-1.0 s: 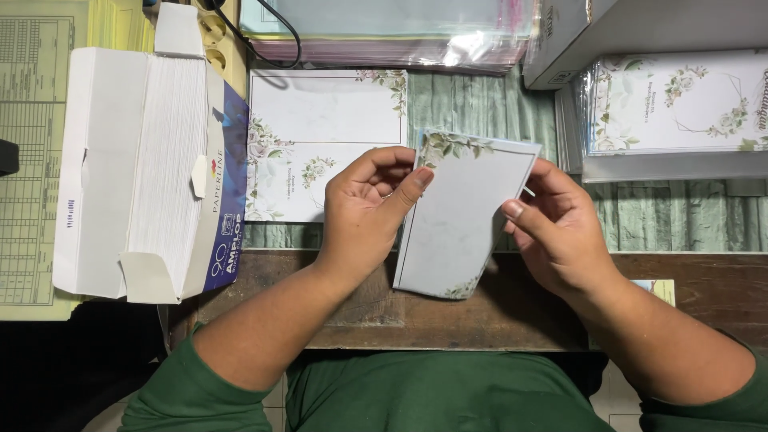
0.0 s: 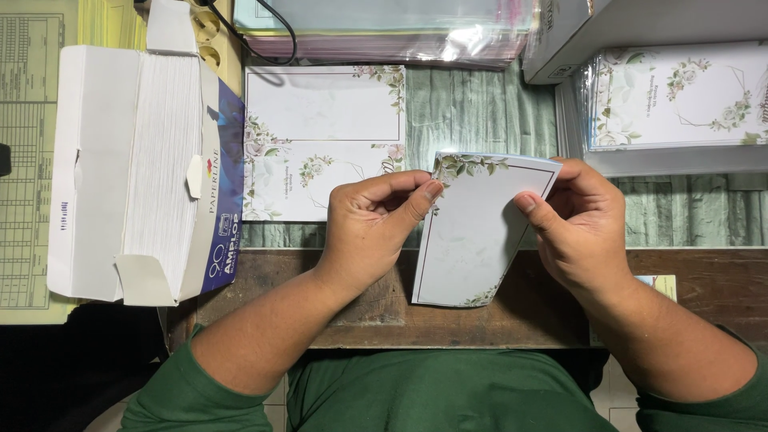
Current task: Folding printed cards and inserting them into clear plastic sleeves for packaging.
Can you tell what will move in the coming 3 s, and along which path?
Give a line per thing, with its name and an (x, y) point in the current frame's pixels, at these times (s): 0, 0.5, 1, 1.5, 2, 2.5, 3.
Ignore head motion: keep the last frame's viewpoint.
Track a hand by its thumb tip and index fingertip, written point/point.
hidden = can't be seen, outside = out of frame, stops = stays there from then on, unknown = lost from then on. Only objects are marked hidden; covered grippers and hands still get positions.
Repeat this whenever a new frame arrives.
folded floral invitation card in clear plastic sleeve: (478, 229) (475, 233) (475, 236) (469, 233) (477, 237) (470, 234) (461, 221)
left hand: (439, 186)/(434, 179) (439, 186)/(438, 182) (438, 190)/(439, 184) (435, 183)/(433, 177) (440, 185)/(436, 180) (437, 181)/(434, 177) (425, 176)/(424, 172)
right hand: (517, 196)/(530, 180) (519, 199)/(525, 171) (524, 191)/(535, 178) (525, 181)/(535, 190) (544, 174)/(545, 179) (531, 182)/(534, 159) (507, 201)/(516, 167)

